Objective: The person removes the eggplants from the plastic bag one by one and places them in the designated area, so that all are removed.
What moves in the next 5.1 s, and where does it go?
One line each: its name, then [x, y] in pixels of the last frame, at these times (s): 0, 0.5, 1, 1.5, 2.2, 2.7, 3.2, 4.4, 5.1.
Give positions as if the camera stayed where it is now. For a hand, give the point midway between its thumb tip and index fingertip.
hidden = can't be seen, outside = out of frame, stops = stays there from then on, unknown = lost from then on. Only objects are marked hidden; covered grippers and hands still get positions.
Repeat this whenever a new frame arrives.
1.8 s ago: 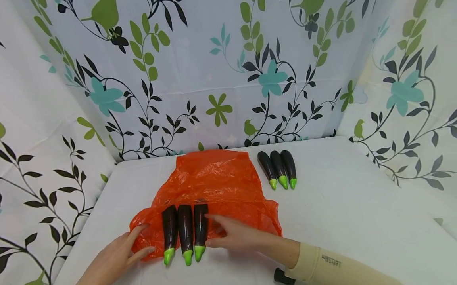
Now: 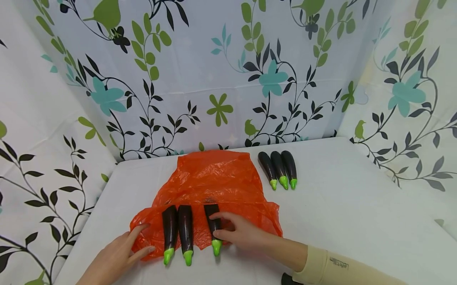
dark purple eggplant with green stem: [214, 226] [222, 229] [230, 238] [234, 247] [254, 203] [283, 162] [298, 161] [302, 168] [301, 168]
right hand: [208, 226] [216, 231] [227, 243] [234, 254] [254, 216] [277, 169] [290, 163] [295, 168] [296, 166]

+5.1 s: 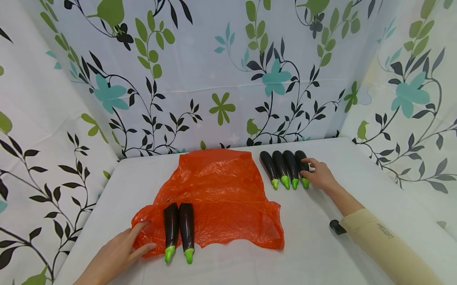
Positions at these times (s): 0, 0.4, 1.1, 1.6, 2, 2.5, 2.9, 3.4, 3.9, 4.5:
right hand: [298, 166] [301, 162] [277, 174] [253, 197] [230, 226] [206, 233] [189, 235] [183, 238] [181, 242] [184, 239]

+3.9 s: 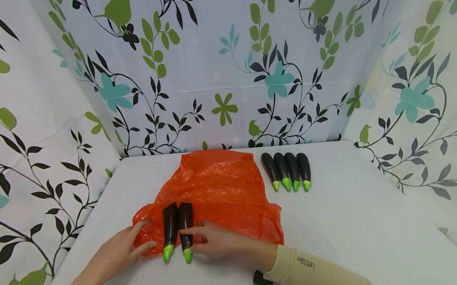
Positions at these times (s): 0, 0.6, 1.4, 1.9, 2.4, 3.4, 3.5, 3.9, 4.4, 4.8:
dark purple eggplant with green stem: [186, 230] [189, 229] [209, 231] [226, 252] [250, 232] [293, 191] [293, 194] [291, 207] stops
right hand: [181, 241] [184, 238] [207, 239] [225, 261] [255, 245] [289, 194] [289, 196] [284, 207] stops

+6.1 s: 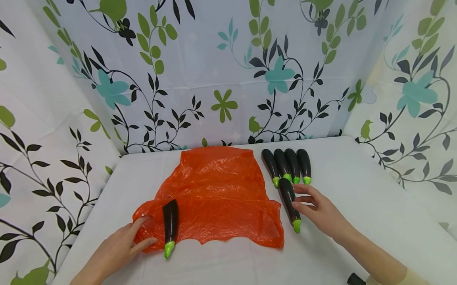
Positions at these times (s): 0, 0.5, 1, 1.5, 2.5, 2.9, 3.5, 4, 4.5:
right hand: [288, 194] [273, 209] [268, 212] [267, 210] [206, 233] [181, 240] [166, 242] [165, 245] [164, 249]

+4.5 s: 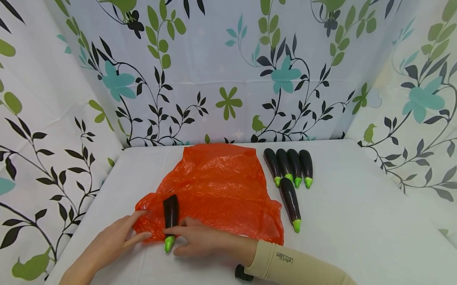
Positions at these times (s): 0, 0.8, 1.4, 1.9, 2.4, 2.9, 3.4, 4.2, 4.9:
dark purple eggplant with green stem: [171, 221] [185, 220] [208, 232] [226, 240] [239, 245] [272, 213] [300, 187] [307, 200] [305, 206]
right hand: [165, 243] [185, 234] [211, 239] [229, 246] [246, 255] [274, 222] [295, 193] [300, 204] [297, 211]

